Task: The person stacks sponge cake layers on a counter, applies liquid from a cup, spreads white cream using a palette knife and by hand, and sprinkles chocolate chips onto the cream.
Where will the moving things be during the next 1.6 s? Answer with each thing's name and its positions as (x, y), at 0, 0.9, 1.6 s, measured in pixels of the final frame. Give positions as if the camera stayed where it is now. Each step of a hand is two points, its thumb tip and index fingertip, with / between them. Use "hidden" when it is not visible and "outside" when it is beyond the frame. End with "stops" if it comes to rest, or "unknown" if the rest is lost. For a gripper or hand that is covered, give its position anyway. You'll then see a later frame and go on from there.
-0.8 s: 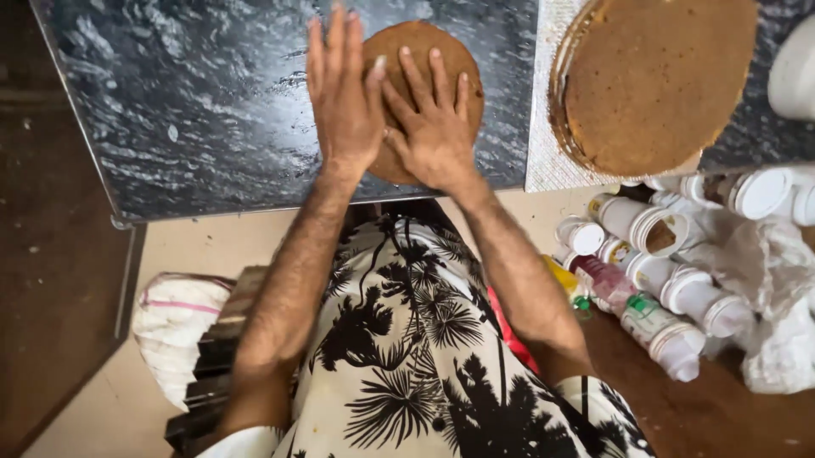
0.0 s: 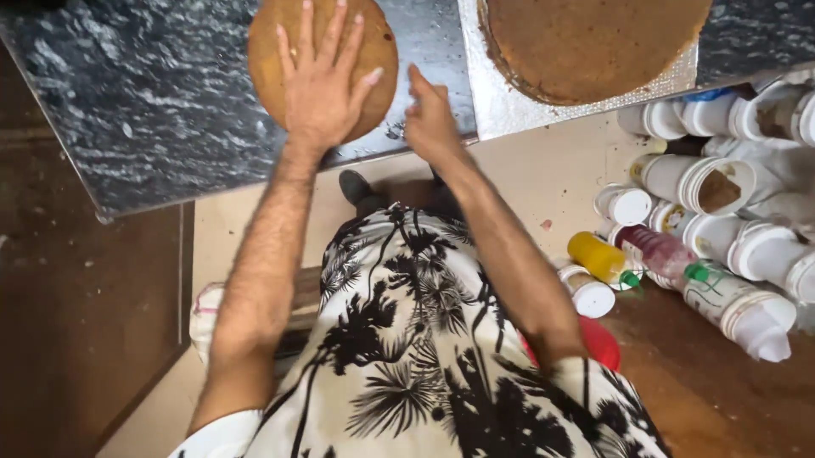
small round brown sponge cake layer: (322, 64) (321, 54) (362, 70)
left hand: (381, 73)/(359, 15) (381, 59)/(358, 3) (401, 24)/outside
right hand: (412, 112)/(407, 67) (431, 114)/(425, 47) (455, 131)/(409, 84)

